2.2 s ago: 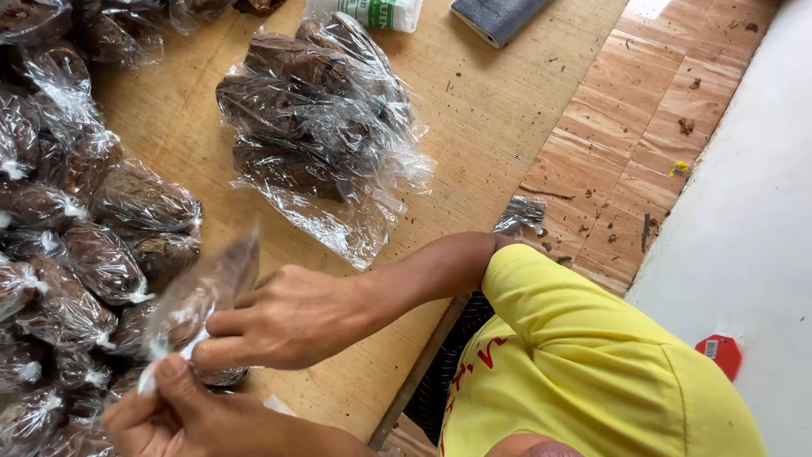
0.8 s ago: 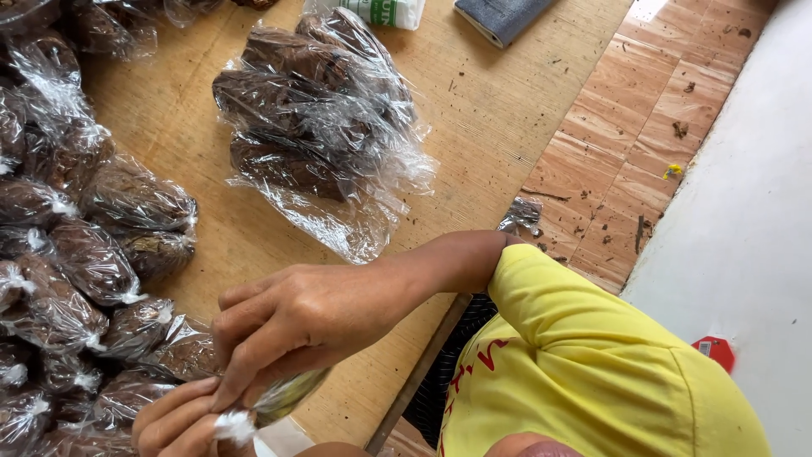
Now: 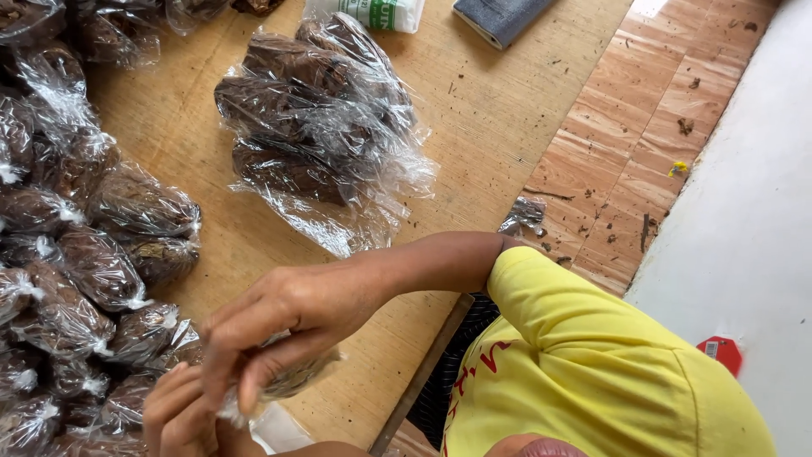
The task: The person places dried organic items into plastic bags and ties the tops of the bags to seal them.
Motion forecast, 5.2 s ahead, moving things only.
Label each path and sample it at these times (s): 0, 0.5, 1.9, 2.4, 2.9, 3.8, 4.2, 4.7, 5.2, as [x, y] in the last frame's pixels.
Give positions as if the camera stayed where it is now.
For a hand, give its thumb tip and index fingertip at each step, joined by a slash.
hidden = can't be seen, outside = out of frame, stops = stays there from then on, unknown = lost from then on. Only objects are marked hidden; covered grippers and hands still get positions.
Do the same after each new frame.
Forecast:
clear plastic bag of dried brown leaves: [292, 373] [308, 374] [313, 389] [322, 394] [334, 387] [334, 388] [340, 382] [245, 354] [239, 328]
left hand: [239, 388]/[223, 392] [243, 408]/[238, 419] [256, 367]/[253, 361] [273, 350]/[263, 359] [283, 326]/[268, 325] [267, 330]/[268, 322] [282, 320]/[280, 322] [166, 414]/[146, 400] [156, 426]/[141, 375]
right hand: [254, 405]/[211, 405] [259, 405]/[228, 411] [275, 339]/[273, 338] [293, 332]/[276, 325] [281, 315]/[286, 310] [263, 312]/[268, 314] [260, 312]/[259, 314] [308, 370]/[239, 322] [270, 261]/[261, 246]

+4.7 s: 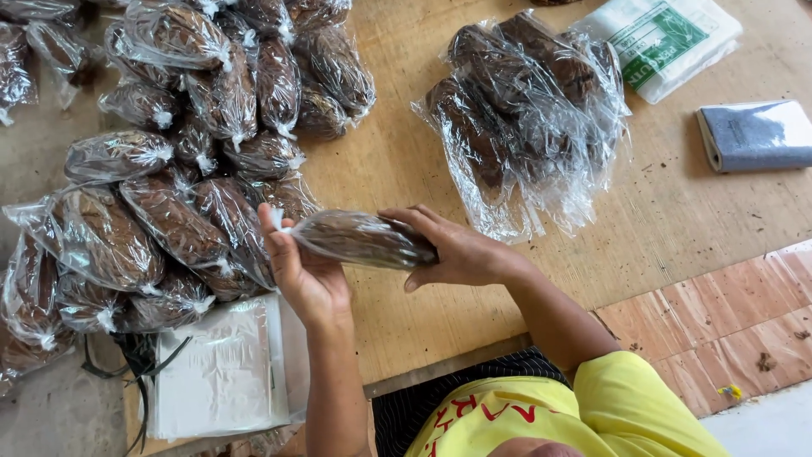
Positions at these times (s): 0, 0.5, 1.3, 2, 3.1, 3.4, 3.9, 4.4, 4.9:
clear plastic bag of dried brown leaves: [363, 240] [387, 218] [426, 244] hidden hidden hidden hidden hidden hidden
clear plastic bag of dried brown leaves: [466, 133] [466, 133] [466, 133] [466, 133] [466, 158] [446, 255] [446, 281] [413, 266] [441, 234]
left hand: [274, 234]/[260, 212] [281, 236]/[285, 191] [407, 293]/[371, 216] [170, 268]/[141, 263] [470, 179]/[467, 173] [428, 219]/[427, 210] [321, 243]/[348, 199] [338, 213]/[360, 220] [273, 238]/[325, 231]
right hand: [407, 293]/[384, 213] [452, 188]/[451, 172] [472, 231]/[496, 199] [534, 234]/[513, 247] [552, 247]/[557, 242] [473, 335]/[524, 228] [446, 321]/[447, 265] [459, 326]/[447, 247] [475, 271]/[470, 242]

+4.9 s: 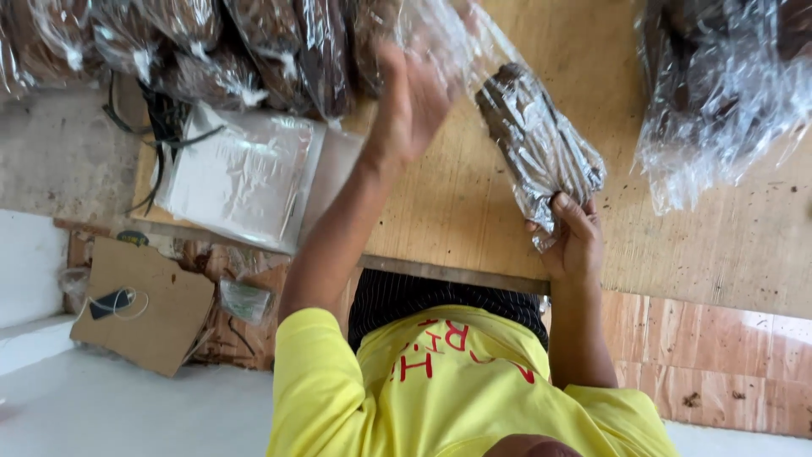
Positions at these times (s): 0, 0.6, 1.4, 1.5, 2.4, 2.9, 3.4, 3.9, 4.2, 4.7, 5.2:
clear plastic bag of dried brown leaves: [538, 146] [544, 181] [473, 312] [476, 311] [468, 325] [421, 323] [374, 340] [383, 247] [509, 228] [614, 142] [565, 223]
left hand: [381, 48]/[437, 72] [492, 98]/[508, 132] [558, 283]/[540, 299] [566, 281]/[544, 298] [554, 304]/[525, 324] [507, 292]/[526, 303] [493, 360]/[464, 353] [519, 305]/[502, 300] [511, 297]/[521, 290] [510, 164]/[506, 159] [565, 298]/[545, 276]
right hand: [555, 200]/[563, 169] [629, 190]/[594, 188] [557, 256]/[519, 255] [566, 239]/[534, 247] [649, 226]/[613, 240] [477, 354]/[467, 293] [485, 334]/[497, 330] [556, 317]/[545, 306] [566, 303]/[555, 274] [511, 183]/[507, 199] [570, 307]/[559, 284]

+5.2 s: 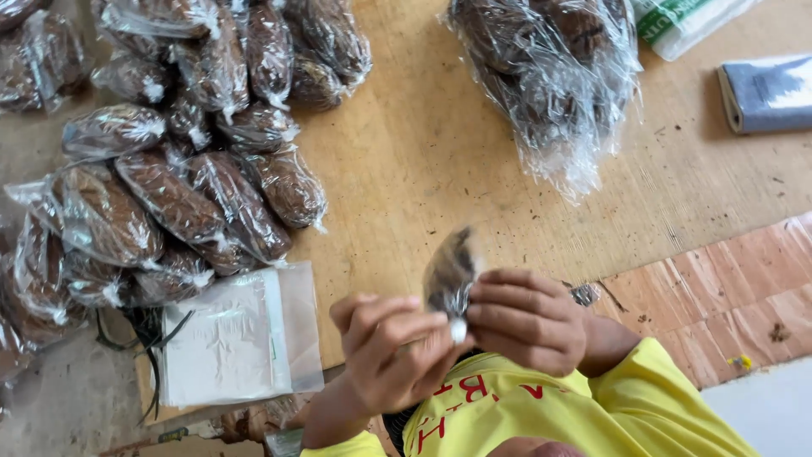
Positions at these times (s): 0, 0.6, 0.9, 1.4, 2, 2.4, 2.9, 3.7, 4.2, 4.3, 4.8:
clear plastic bag of dried brown leaves: [452, 277] [490, 315] [475, 298] [494, 326] [478, 379] [469, 391] [462, 393] [468, 395] [463, 366] [459, 352] [413, 250]
left hand: [472, 344]/[450, 331] [442, 276]/[438, 275] [423, 245]/[420, 241] [442, 277]/[441, 274] [445, 311]/[450, 304] [444, 328]/[439, 335] [465, 328]/[460, 334] [475, 335]/[470, 330] [484, 295]/[481, 285] [487, 287]/[483, 276] [369, 204]/[353, 186]
right hand: [486, 346]/[471, 330] [448, 283]/[441, 271] [441, 234]/[429, 226] [457, 282]/[451, 269] [469, 318]/[467, 313] [465, 344]/[456, 314] [473, 319]/[466, 325] [472, 319]/[473, 317] [486, 278]/[486, 279] [489, 261]/[488, 267] [438, 309]/[433, 232]

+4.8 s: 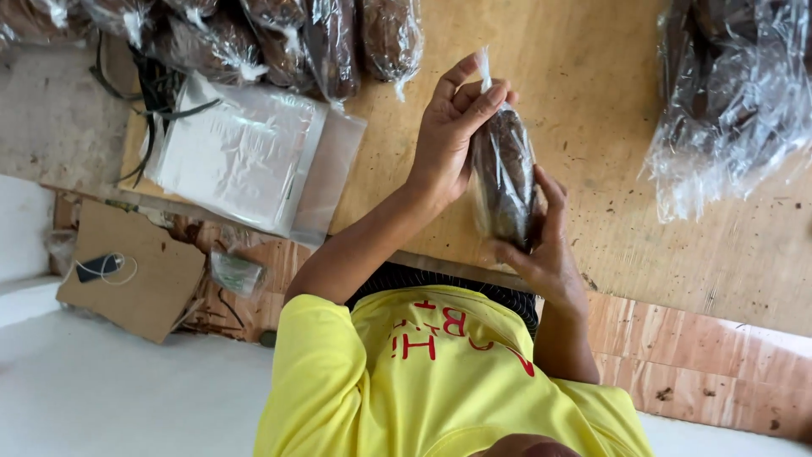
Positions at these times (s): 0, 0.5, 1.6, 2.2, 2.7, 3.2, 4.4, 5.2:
clear plastic bag of dried brown leaves: [504, 175] [533, 149] [565, 232] hidden hidden hidden hidden hidden
clear plastic bag of dried brown leaves: [723, 32] [723, 32] [723, 32] [723, 32] [667, 48] [558, 189] [511, 248] [534, 298]
left hand: [497, 96]/[483, 63] [466, 79]/[470, 55] [554, 220]/[551, 190] outside [559, 177]/[567, 70] [561, 217]/[583, 143] [557, 218]/[575, 207] [520, 316]/[511, 320]
right hand: [487, 245]/[536, 169] [577, 215]/[595, 156] [778, 149]/outside [751, 70]/outside [751, 111]/[730, 113] outside [695, 125]/[654, 121] [566, 257]/[545, 246]

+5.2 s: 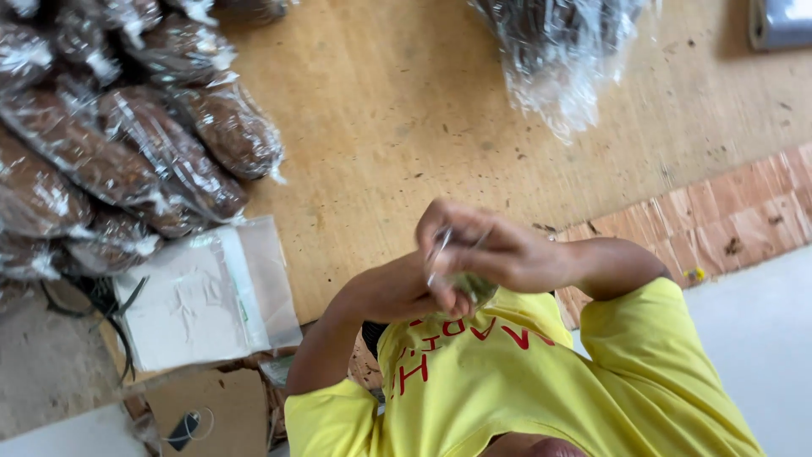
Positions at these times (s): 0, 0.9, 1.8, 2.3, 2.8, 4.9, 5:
clear plastic bag of dried brown leaves: [469, 287] [516, 325] [479, 318] [536, 315] [420, 335] [441, 290] [444, 296]
left hand: [464, 311]/[469, 313] [525, 317]/[513, 336] unknown
right hand: [438, 260]/[417, 260] [462, 281]/[435, 289] [467, 319]/[444, 321] [554, 311]/[501, 286] [432, 321]/[410, 274] [471, 283]/[444, 271] [467, 285]/[440, 276]

